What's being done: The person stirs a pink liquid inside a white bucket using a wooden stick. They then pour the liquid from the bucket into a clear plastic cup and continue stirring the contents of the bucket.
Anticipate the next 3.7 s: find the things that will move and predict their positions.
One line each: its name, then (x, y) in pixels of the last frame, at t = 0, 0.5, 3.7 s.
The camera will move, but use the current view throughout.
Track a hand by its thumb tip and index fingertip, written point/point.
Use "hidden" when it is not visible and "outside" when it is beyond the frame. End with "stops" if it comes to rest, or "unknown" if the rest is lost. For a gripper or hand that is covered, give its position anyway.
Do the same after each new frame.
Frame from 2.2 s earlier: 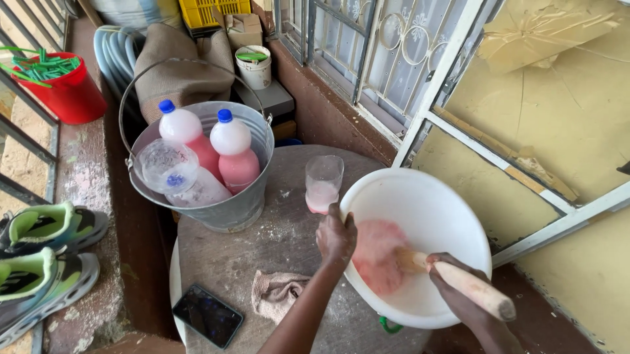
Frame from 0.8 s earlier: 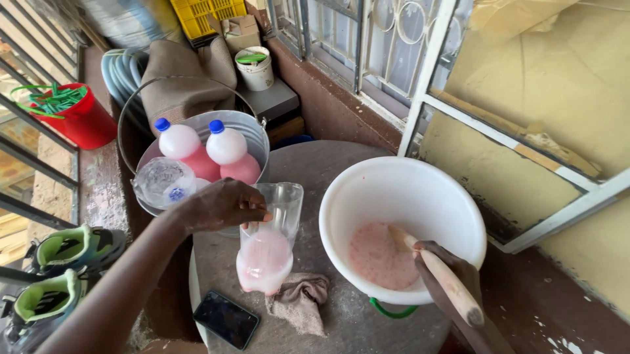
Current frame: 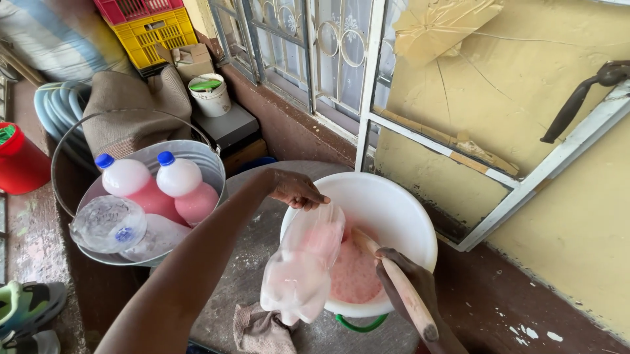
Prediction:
wooden stirring stick: (396, 280) (394, 278) (388, 251)
clear plastic cut-bottle cup: (303, 262) (314, 252) (258, 242)
left hand: (329, 203)/(313, 209) (328, 200)/(316, 203) (294, 237)/(291, 208)

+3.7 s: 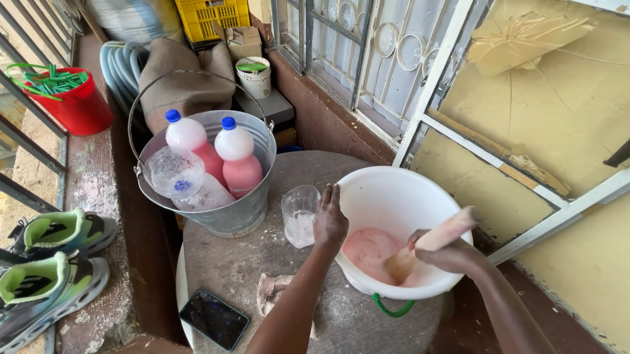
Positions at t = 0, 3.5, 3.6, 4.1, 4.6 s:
wooden stirring stick: (430, 243) (410, 233) (418, 244) (416, 247) (398, 244)
right hand: (412, 256)/(412, 249) (398, 238)/(394, 228) (402, 237)/(398, 227) (402, 242)/(406, 237) (399, 232)/(408, 236)

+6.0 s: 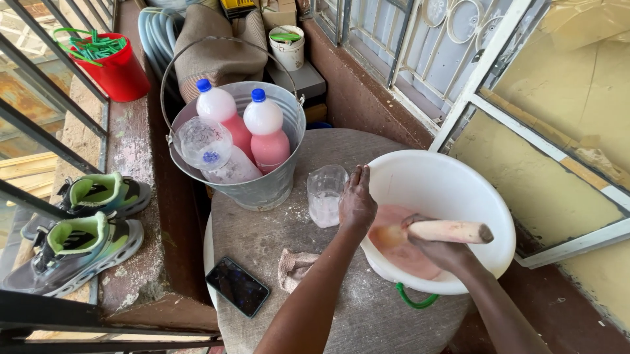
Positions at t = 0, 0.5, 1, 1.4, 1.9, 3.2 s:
wooden stirring stick: (433, 232) (435, 229) (451, 231) (447, 235) (443, 233) (448, 229)
right hand: (437, 228)/(438, 224) (434, 228)/(435, 223) (436, 226)/(435, 236) (432, 236)/(427, 234) (434, 240)/(433, 232) (436, 236)/(429, 227)

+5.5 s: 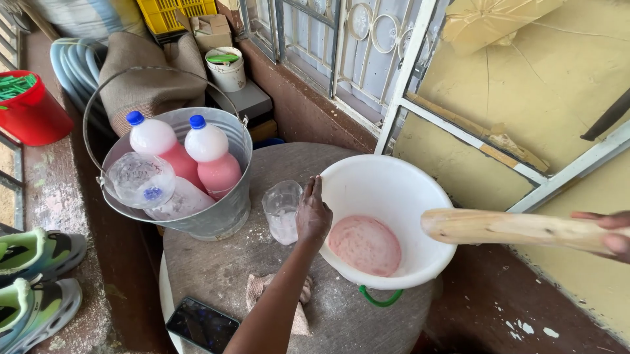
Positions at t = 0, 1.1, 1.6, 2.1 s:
wooden stirring stick: (527, 230) (225, 183) (194, 188) (199, 180)
left hand: (317, 203)/(317, 178) (183, 264)/(192, 263) (141, 243)/(149, 242) (150, 241)/(129, 235)
right hand: (610, 244)/(598, 223) (314, 225)/(301, 192) (434, 215)/(442, 181) (432, 214)/(452, 191)

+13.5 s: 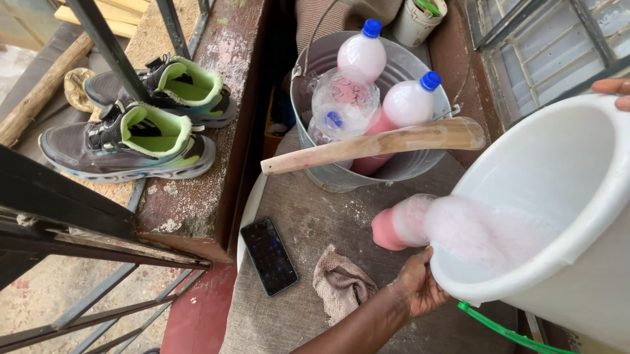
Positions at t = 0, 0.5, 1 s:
white plastic bucket with green handle: (546, 211) (557, 261) (540, 297)
left hand: (430, 246)/(455, 259) (425, 242)/(443, 265) (430, 246)/(438, 268)

